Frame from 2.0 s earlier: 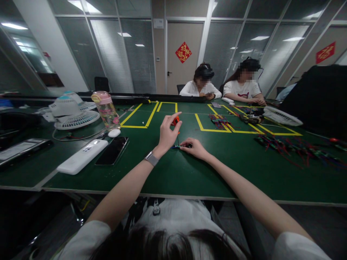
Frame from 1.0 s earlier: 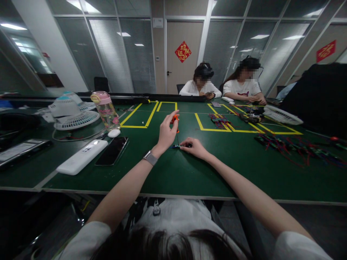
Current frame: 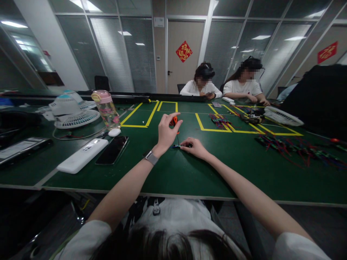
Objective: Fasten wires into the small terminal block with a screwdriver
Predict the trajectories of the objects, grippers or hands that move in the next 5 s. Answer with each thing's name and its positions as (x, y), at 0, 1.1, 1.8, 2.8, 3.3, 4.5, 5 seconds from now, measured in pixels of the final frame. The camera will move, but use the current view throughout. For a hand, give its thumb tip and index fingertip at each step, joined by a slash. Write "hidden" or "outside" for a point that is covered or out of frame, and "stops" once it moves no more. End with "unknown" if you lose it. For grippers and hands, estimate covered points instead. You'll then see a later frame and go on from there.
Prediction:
left hand: (181, 121)/(181, 114) (176, 118)/(181, 111) (177, 118)/(178, 116) (175, 117)/(180, 111) (178, 119)/(181, 112) (172, 117)/(179, 112) (173, 118)/(179, 111)

